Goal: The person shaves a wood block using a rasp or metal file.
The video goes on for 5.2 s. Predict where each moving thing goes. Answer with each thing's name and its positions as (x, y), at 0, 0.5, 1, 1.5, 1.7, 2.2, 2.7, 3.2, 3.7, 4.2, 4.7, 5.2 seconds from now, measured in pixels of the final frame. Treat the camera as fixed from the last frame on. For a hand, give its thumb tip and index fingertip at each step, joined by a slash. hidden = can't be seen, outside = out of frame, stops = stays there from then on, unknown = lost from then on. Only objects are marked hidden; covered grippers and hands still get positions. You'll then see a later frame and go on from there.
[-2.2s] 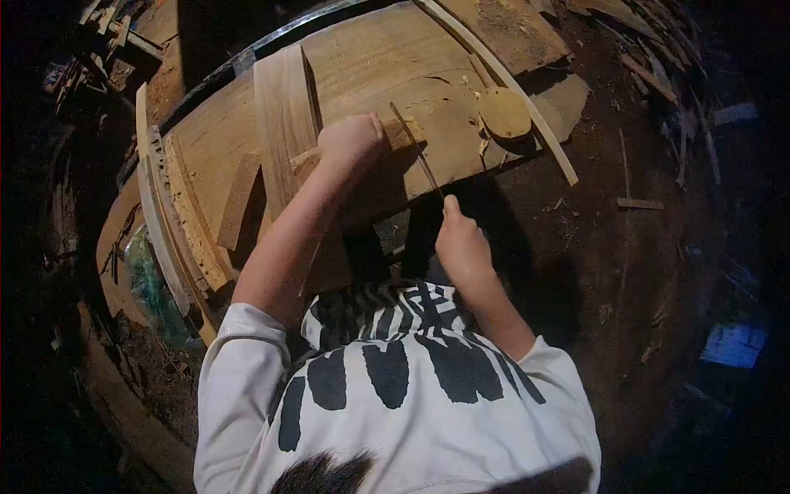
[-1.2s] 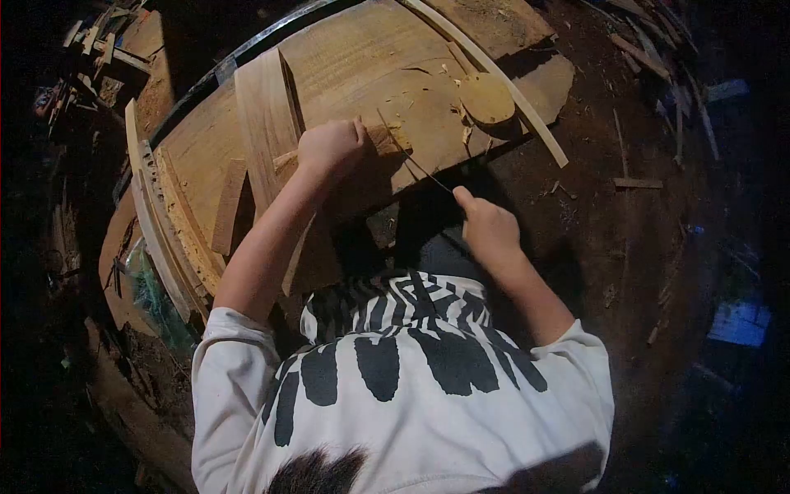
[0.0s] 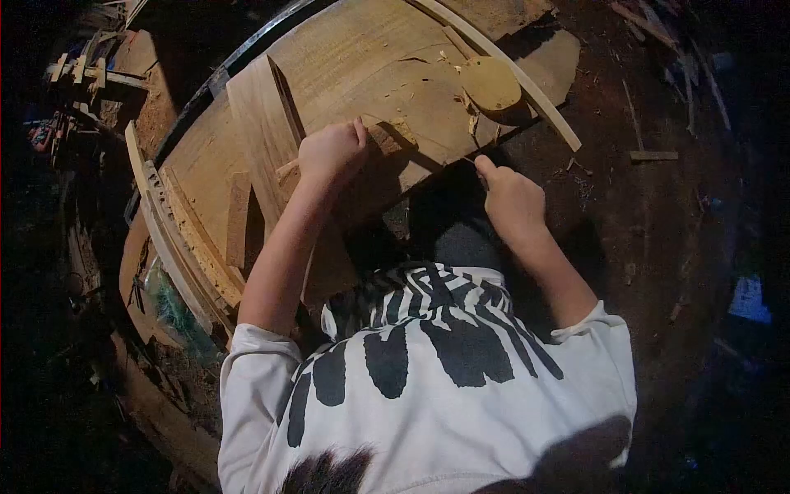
long metal file: (426, 140) (412, 152) (395, 130) (389, 121) (414, 158) (397, 133) (390, 125) (389, 120) (403, 137) (411, 150) (419, 160) (411, 153)
right hand: (497, 181)/(485, 167) (440, 211)/(441, 210) (418, 184)/(418, 183) (418, 171)/(417, 161) (446, 215)/(446, 207) (429, 187)/(429, 179) (423, 175)/(422, 169) (420, 172)/(419, 165) (434, 189)/(433, 176) (446, 204)/(443, 199) (452, 212)/(453, 207) (439, 209)/(439, 201)

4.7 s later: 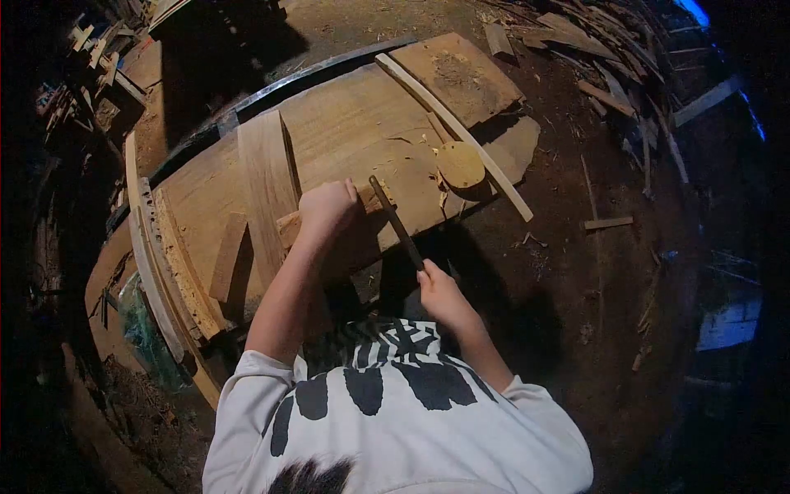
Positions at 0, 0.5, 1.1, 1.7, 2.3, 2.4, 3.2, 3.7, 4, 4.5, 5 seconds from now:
long metal file: (397, 225) (392, 218) (393, 221) (393, 219) (395, 224) (391, 215) (369, 176) (383, 196) (381, 194) (376, 182) (369, 173)
left hand: (351, 182)/(338, 202) (348, 180)/(340, 200) (353, 185)/(340, 201) (349, 181)/(338, 202) (349, 190)/(340, 195) (348, 185)/(338, 193) (343, 194)/(336, 191) stops
right hand: (422, 270)/(422, 267) (411, 266)/(411, 261) (411, 268)/(412, 262) (413, 264)/(415, 262) (417, 273)/(418, 267) (413, 265)/(413, 259) (399, 225)/(402, 221) (403, 251)/(406, 244) (402, 247)/(404, 238) (398, 236)/(400, 225) (390, 220)/(394, 217)

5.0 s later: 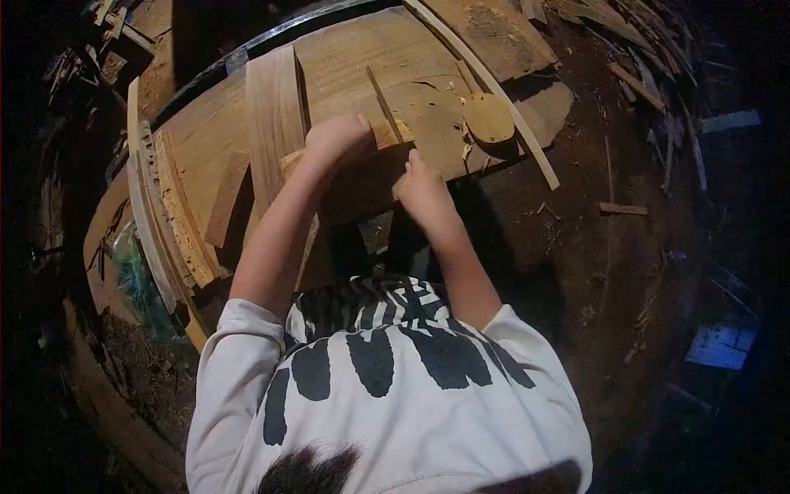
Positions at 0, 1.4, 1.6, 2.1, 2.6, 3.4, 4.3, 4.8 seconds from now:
long metal file: (389, 115) (418, 165) (419, 166) (418, 161) (415, 162) (407, 135) (402, 167) (402, 169)
left hand: (358, 135)/(349, 135) (376, 121)/(363, 140) (376, 123)/(364, 142) (376, 121)/(365, 141) (372, 117)/(359, 136) (377, 121)/(362, 138) (364, 124)/(349, 141) (359, 134)/(352, 142)
right hand: (408, 167)/(412, 164) (436, 225)/(438, 220) (437, 224)/(439, 221) (435, 219)/(437, 217) (429, 218)/(433, 214) (419, 195)/(423, 187) (416, 224)/(418, 222) (415, 226)/(417, 219)

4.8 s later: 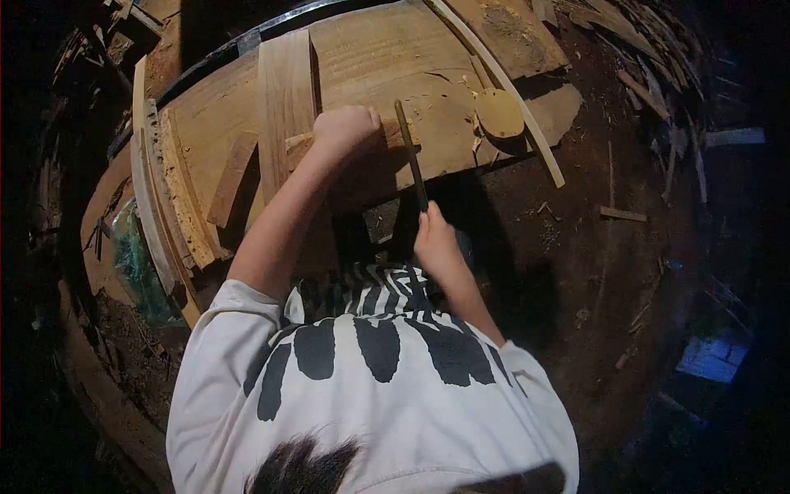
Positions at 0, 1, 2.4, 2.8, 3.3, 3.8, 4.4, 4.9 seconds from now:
long metal file: (412, 157) (410, 160) (412, 166) (405, 134) (406, 134) (408, 145) stops
right hand: (422, 214)/(424, 207) (418, 219)/(418, 216) (416, 223)/(416, 224) (409, 187)/(410, 184) (411, 187)/(412, 187) (412, 201)/(412, 201) (412, 210)/(409, 212) (413, 208)/(412, 207)

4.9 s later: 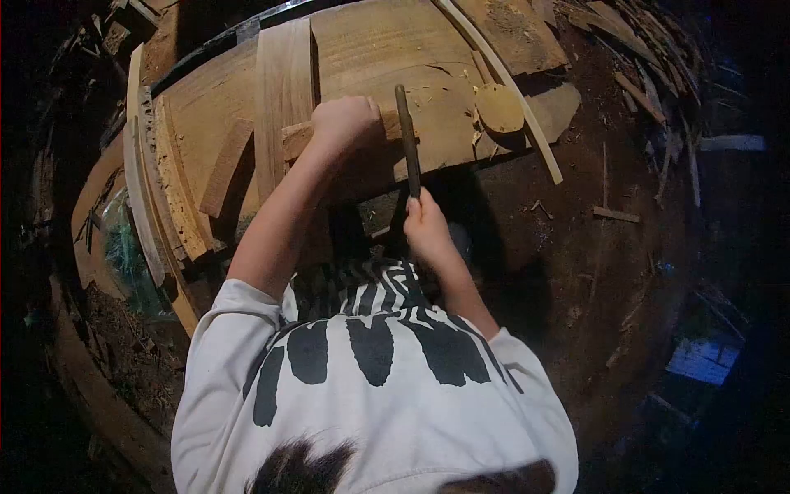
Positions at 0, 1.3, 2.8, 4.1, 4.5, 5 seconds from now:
long metal file: (410, 142) (406, 134) (416, 168) (414, 151) (417, 154) (405, 123)
left hand: (369, 114)/(363, 116) (368, 108)/(358, 115) (369, 110)/(360, 113) (375, 105)/(363, 122) (375, 102)/(360, 120) (370, 96)/(358, 115)
right hand: (412, 200)/(410, 200) (417, 198)/(421, 187) (424, 225)/(421, 222) (429, 208)/(427, 206) (432, 215)/(432, 213) (423, 176)/(426, 175)

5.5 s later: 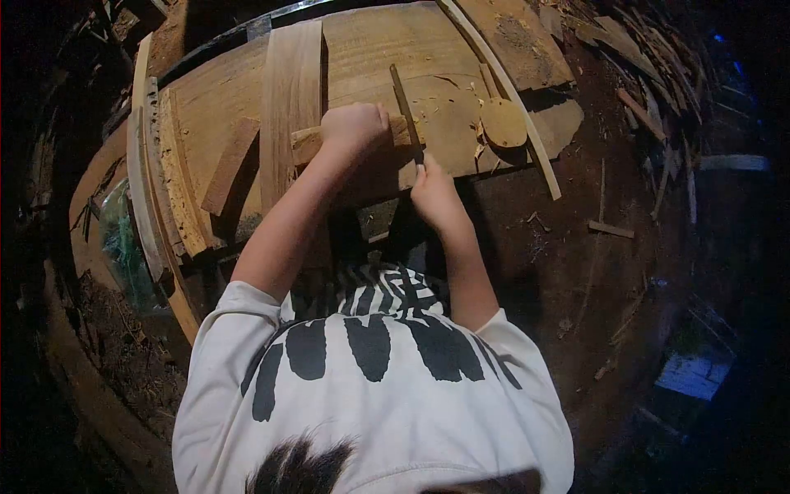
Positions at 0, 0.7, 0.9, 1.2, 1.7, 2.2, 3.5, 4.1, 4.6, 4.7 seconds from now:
long metal file: (406, 115) (403, 106) (417, 142) (414, 132) (426, 160) (417, 136) (416, 134) (409, 117) (408, 112) (407, 110)
right hand: (421, 167)/(422, 167) (418, 154)/(421, 154) (434, 196)/(436, 196) (430, 184)/(431, 184) (445, 217)/(444, 215) (436, 185)/(432, 185) (433, 187)/(430, 185) (425, 165)/(423, 164) (422, 159)/(419, 159) (422, 154)/(421, 155)

